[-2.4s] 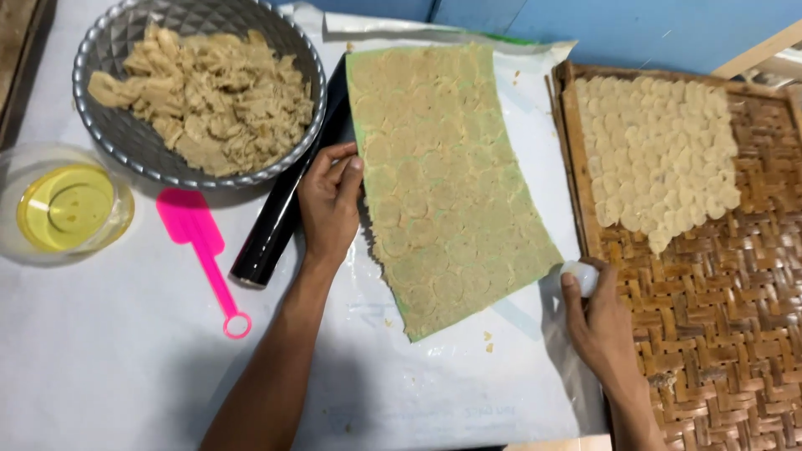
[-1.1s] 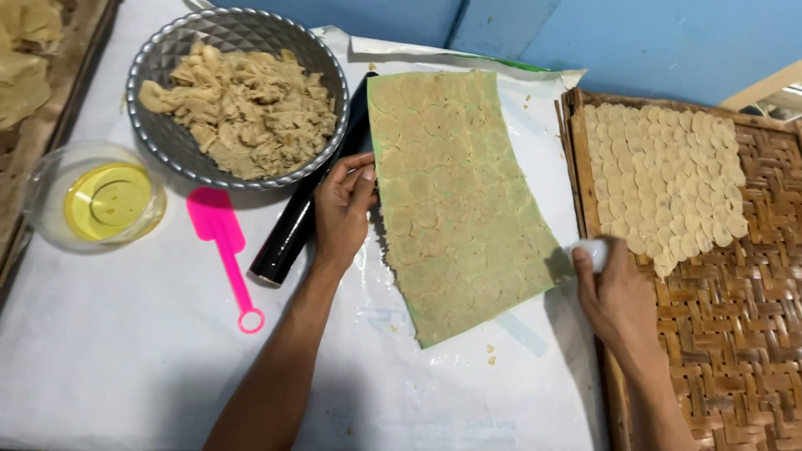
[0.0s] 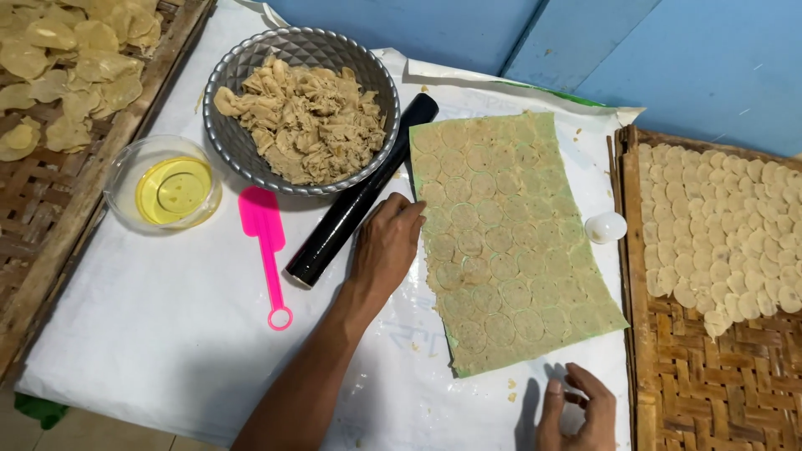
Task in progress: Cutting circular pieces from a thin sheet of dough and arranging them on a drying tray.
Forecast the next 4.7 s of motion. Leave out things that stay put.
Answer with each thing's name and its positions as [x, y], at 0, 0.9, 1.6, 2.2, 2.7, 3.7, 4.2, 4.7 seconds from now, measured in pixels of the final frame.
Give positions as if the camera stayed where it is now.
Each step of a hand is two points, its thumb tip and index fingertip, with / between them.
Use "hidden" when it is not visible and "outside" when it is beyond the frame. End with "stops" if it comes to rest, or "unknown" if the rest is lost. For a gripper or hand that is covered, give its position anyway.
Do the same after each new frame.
strip of scrap dough: [429, 261] [430, 258] [441, 294] [452, 319] [461, 347] [413, 269] hidden hidden
left hand: [419, 220]/[423, 204] [421, 256]/[426, 253] [442, 305]/[439, 299] [456, 322]/[451, 316] [461, 357]/[460, 346] [410, 285]/[408, 272] [360, 186]/[349, 211] [409, 234]/[412, 231]
right hand: [553, 387]/[572, 374] [534, 393]/[547, 384] [537, 393]/[548, 382] [537, 393]/[549, 380] [538, 388]/[548, 376] [525, 387]/[534, 371] [522, 389]/[547, 371] [474, 384]/[471, 365]

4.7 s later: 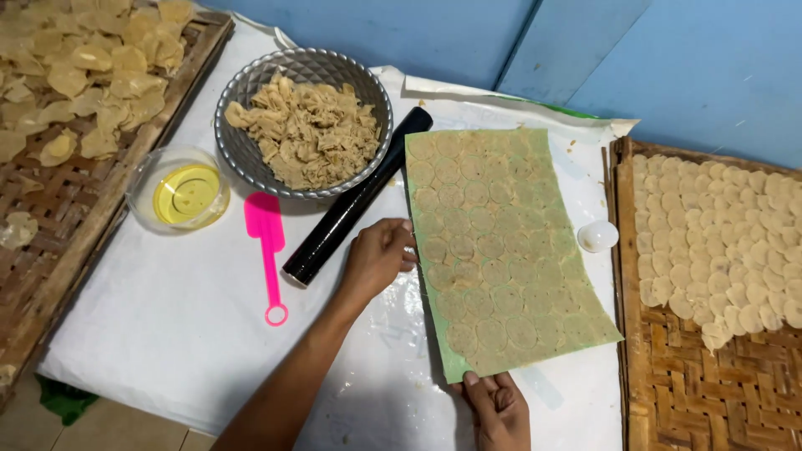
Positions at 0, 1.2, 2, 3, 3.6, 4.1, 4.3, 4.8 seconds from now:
green sheet covered with thin dough: [496, 251] [497, 293] [507, 303] [504, 309] [522, 313] [536, 322] stops
round dough piece: hidden [447, 223] [452, 236] [662, 330] stops
left hand: [408, 233]/[411, 230] [422, 239]/[432, 237] [425, 239]/[440, 238] [429, 237]/[449, 239] [453, 225]/[470, 226] [467, 234]/[486, 231] stops
right hand: [470, 383]/[469, 365] [456, 229]/[449, 220] [464, 237]/[463, 233] [675, 334]/[674, 330] [628, 313]/[635, 298] [482, 269]/[482, 263] [488, 269]/[490, 265] [486, 281]/[481, 274]

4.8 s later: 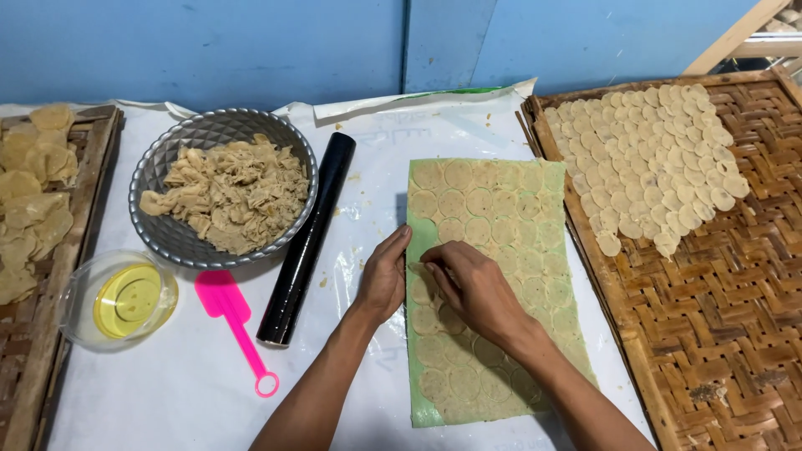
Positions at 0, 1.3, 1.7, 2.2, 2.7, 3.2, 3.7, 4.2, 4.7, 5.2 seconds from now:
round dough piece: [420, 267] [612, 240] [626, 237] stops
round dough piece: hidden [424, 289] [424, 289] [424, 289] [425, 292] [485, 275] [648, 251] [648, 243] stops
left hand: [407, 231]/[421, 217] [408, 232]/[420, 221] [408, 224]/[425, 217] [408, 226]/[426, 217] [412, 228]/[430, 220] [411, 234]/[423, 224] [415, 236]/[430, 225] [414, 234]/[426, 224] [419, 235]/[441, 227] [419, 234]/[439, 230]
right hand: [433, 268]/[427, 263] [602, 246]/[603, 235] [426, 300]/[429, 292] [430, 291]/[423, 280] [425, 291]/[427, 287] [498, 276]/[498, 269] [657, 248]/[662, 246] [541, 267]/[548, 282] [430, 319]/[434, 311] [441, 325]/[436, 312]

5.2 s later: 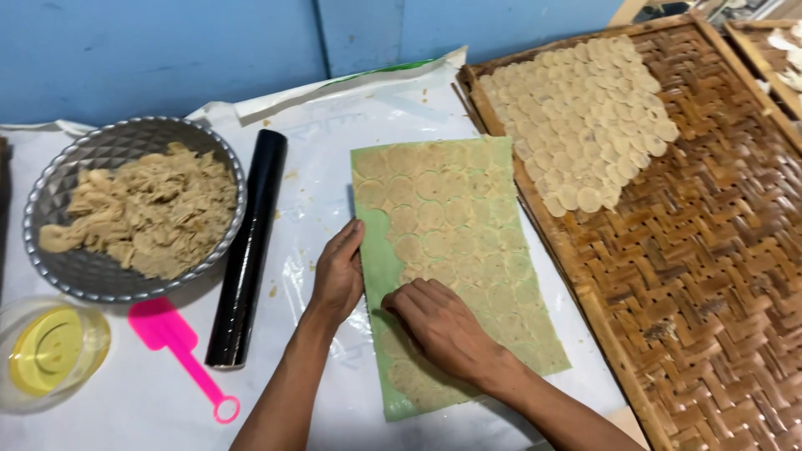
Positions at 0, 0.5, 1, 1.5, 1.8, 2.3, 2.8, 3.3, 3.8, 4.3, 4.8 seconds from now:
round dough piece: [390, 308] [547, 230] [568, 217] [557, 217] stops
small scrap of dough: hidden hidden hidden [414, 280] [407, 280] [423, 286] [396, 295] [443, 300] [433, 331] [402, 326] [410, 307]
right hand: [392, 318]/[386, 305] [558, 232]/[561, 229] [578, 216]/[578, 211] [430, 284]/[420, 269] [415, 275]/[413, 270] [435, 296]/[425, 288] [405, 303]/[396, 297] [448, 312]/[443, 296] [432, 338]/[433, 329] [410, 339]/[396, 316] [410, 309]/[409, 304]

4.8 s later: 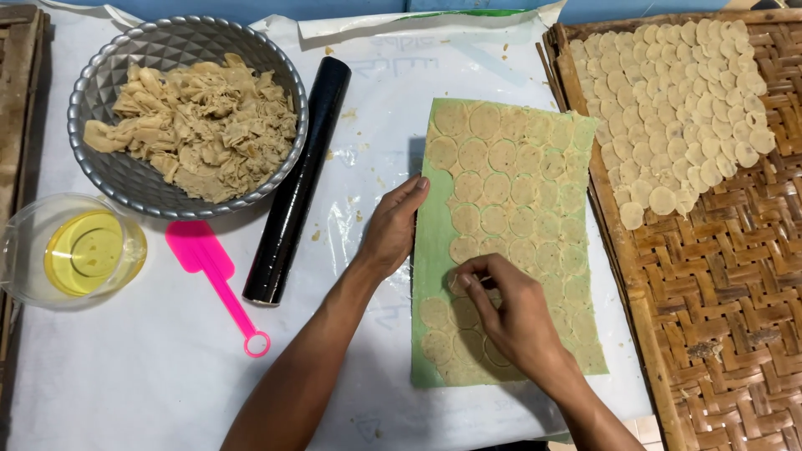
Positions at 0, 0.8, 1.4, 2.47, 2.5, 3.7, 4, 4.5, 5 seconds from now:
small scrap of dough: [462, 279] [291, 174] hidden hidden hidden hidden hidden hidden hidden
round dough piece: [464, 249] [464, 249] [464, 249] [463, 257] [465, 255] [665, 213] stops
round dough piece: [460, 280] [460, 280] [460, 280] [460, 280] [460, 280] [460, 280] [460, 280] [528, 268] [636, 237]
left hand: [425, 186]/[450, 174] [390, 191]/[405, 187] [422, 175]/[441, 167] [420, 179]/[438, 166] [419, 179]/[436, 167] [421, 185]/[437, 172] [427, 186]/[449, 182] [435, 189]/[446, 165] [431, 191]/[442, 168]
right hand: [463, 282]/[462, 276] [294, 189]/[288, 175] [471, 247]/[470, 238] [469, 255]/[470, 249] [474, 253]/[472, 248] [576, 242]/[574, 237] [467, 281]/[468, 272] [543, 269]/[538, 263] [642, 234]/[646, 228]

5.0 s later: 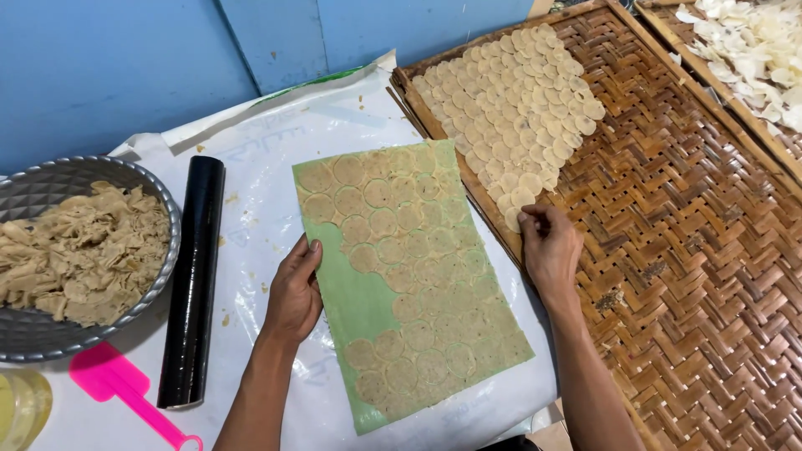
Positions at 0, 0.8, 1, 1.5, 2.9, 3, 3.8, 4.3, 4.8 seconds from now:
green sheet covered with thin dough: [401, 278] [406, 271] [406, 271] [400, 271] [412, 215] stops
round dough piece: [407, 308] [407, 308] [405, 301] [427, 284] [521, 204] stops
round dough piece: hidden hidden hidden [385, 282] [385, 282] [385, 282] [378, 290] [474, 257] [461, 246]
left hand: [316, 246]/[324, 220] [318, 240]/[327, 215] [320, 239]/[328, 216] [320, 239]/[328, 214] [320, 178]/[326, 162] [320, 173]/[328, 155] [316, 175]/[323, 156] [322, 177]/[328, 157] [326, 174]/[332, 155]
right hand: [522, 216]/[523, 210] [411, 306]/[403, 298] [407, 304]/[407, 298] [439, 281]/[432, 278] [490, 232]/[487, 218] [453, 256]/[451, 243] [386, 287]/[382, 281] [483, 252]/[484, 246] [471, 247]/[469, 240]

